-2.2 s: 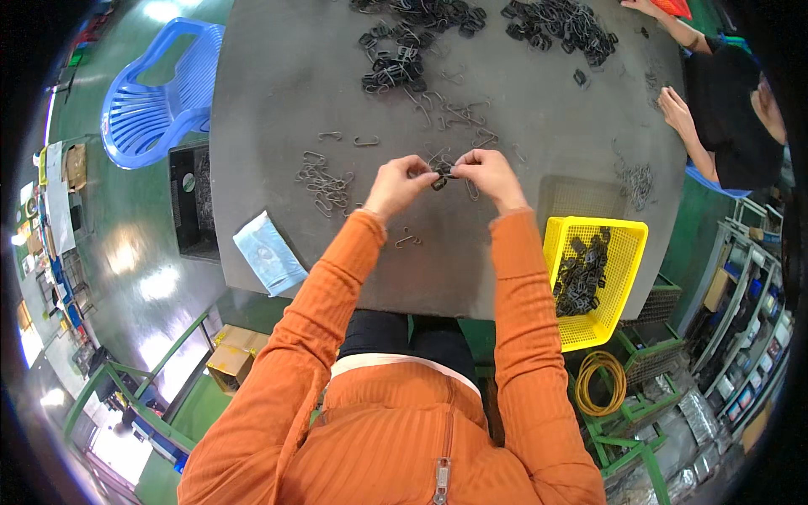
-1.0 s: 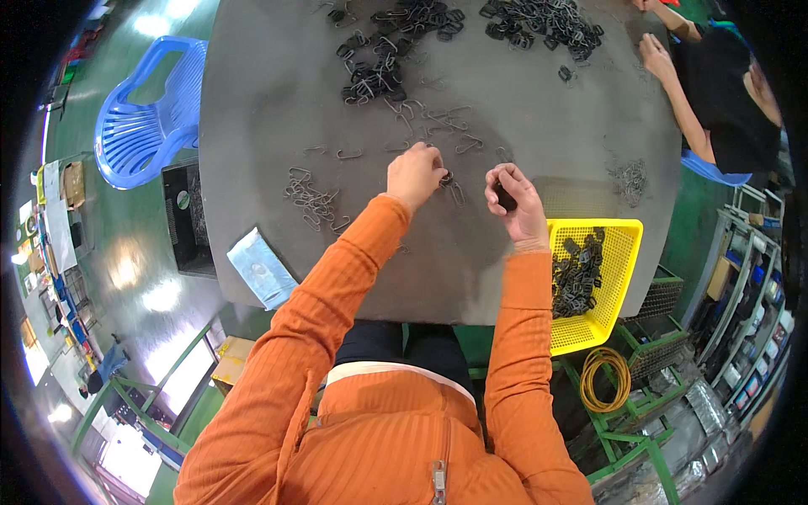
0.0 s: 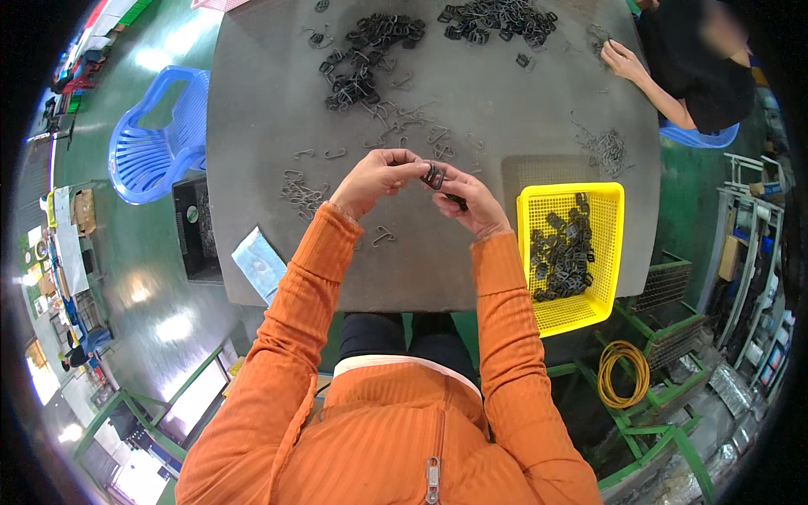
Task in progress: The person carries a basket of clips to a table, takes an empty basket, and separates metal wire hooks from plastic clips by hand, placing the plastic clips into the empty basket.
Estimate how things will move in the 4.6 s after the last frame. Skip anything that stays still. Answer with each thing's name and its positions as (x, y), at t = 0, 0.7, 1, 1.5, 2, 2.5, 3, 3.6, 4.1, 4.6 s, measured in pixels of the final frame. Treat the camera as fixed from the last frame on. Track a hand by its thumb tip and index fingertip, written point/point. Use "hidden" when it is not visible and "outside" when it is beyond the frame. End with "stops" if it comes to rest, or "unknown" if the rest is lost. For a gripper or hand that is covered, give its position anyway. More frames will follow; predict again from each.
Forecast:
bunch of black clips tangled with wire hooks: (352, 87) (352, 87) (352, 87) (352, 87) (352, 87) (369, 103) (434, 137) (429, 143) stops
black plastic clip: (433, 175) (415, 156) hidden hidden hidden hidden hidden hidden hidden hidden
left hand: (423, 165)/(421, 170) (413, 146)/(414, 149) (539, 195)/(537, 191) (466, 207)/(470, 182) (384, 156)/(381, 128) (324, 116)/(317, 93) (395, 129)/(396, 106) (403, 111)/(404, 108) (440, 109)/(450, 107) (423, 111)/(437, 108)
right hand: (438, 183)/(425, 165) (441, 174)/(445, 170) (478, 228)/(481, 217) (530, 197)/(541, 178) (429, 117)/(428, 103) (382, 112)/(378, 96) (448, 135)/(452, 132) (482, 134)/(488, 131) (500, 116)/(497, 116) (455, 116)/(453, 120)

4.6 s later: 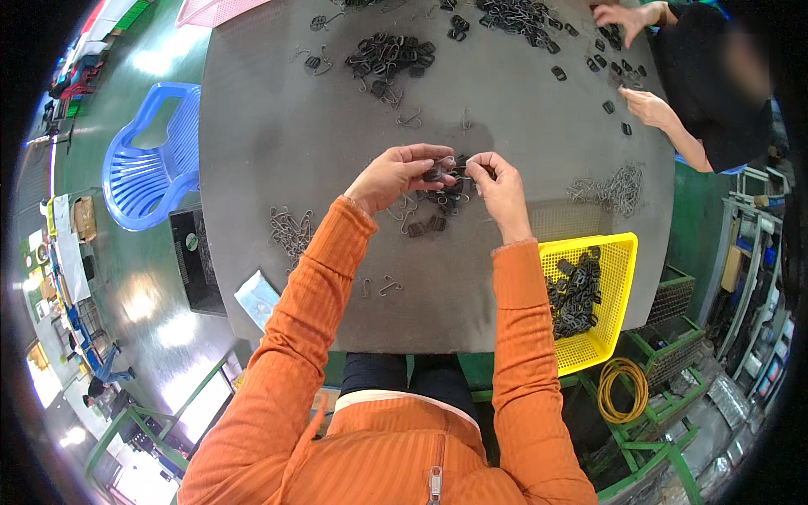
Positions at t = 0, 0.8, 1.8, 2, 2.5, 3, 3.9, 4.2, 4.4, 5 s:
bunch of black clips tangled with wire hooks: (442, 199) (455, 189) (432, 190) (432, 190) (432, 190) (432, 190) (432, 190) (432, 190) (422, 185) (407, 183)
black plastic clip: hidden (382, 178) (358, 181) (338, 174) hidden hidden hidden hidden hidden hidden
black plastic clip: hidden hidden (470, 201) (468, 202) (505, 231) hidden hidden hidden hidden hidden
left hand: (436, 159)/(451, 153) (465, 158)/(449, 146) (346, 179)/(343, 183) (328, 154)/(336, 157) (394, 165)/(392, 170) (404, 166)/(400, 157) (509, 221)/(512, 220) (496, 220)/(497, 191) (426, 179)/(429, 163) (371, 165)/(375, 161)
right hand: (471, 162)/(468, 165) (481, 179)/(490, 175) (480, 205)/(484, 212) (476, 206)/(481, 212) (507, 214)/(498, 212) (444, 156)/(453, 159) (562, 245)/(558, 247) (605, 283)/(617, 278) (525, 225)/(532, 212) (437, 164)/(443, 160)

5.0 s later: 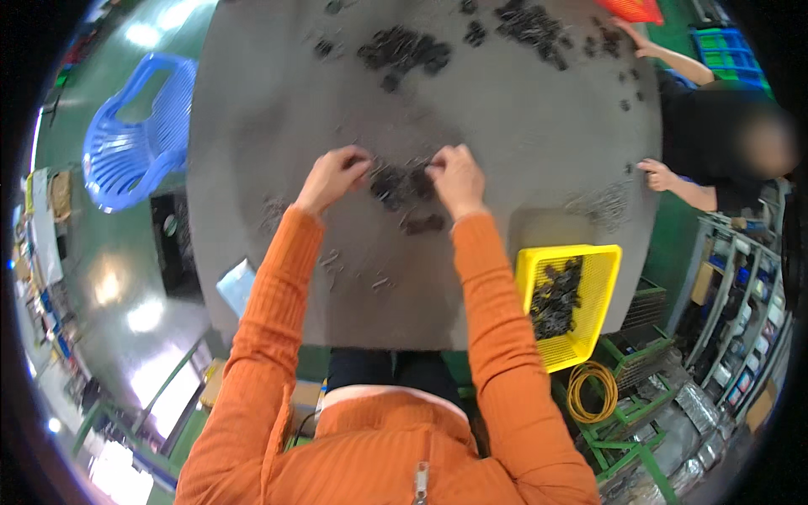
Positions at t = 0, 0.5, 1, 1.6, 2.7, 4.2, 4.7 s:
left hand: (369, 163)/(372, 160) (376, 196)/(364, 184) (364, 194)/(351, 183) (371, 189)/(365, 184) (376, 200)/(375, 196) (367, 211)/(364, 206) (374, 188)/(368, 179)
right hand: (431, 167)/(437, 163) (455, 207)/(455, 204) (411, 179)/(423, 175) (427, 193)/(434, 183) (445, 200)/(453, 200) (428, 183)/(435, 182) (440, 221)/(444, 213)

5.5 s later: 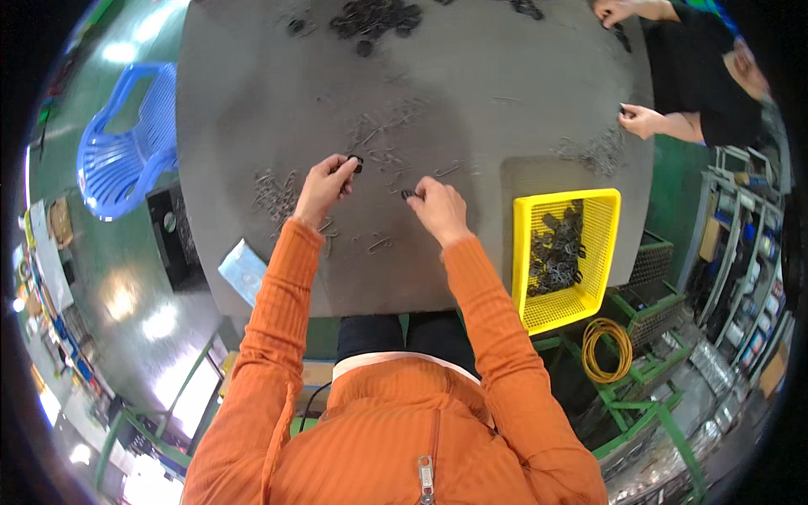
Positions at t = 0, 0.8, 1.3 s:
yellow plastic basket: (564, 258) (555, 253) (466, 249)
left hand: (361, 161)/(363, 170) (511, 238)/(497, 193) (405, 229)/(398, 167)
right hand: (416, 200)/(427, 195) (630, 166)/(637, 158) (497, 150)/(497, 124)

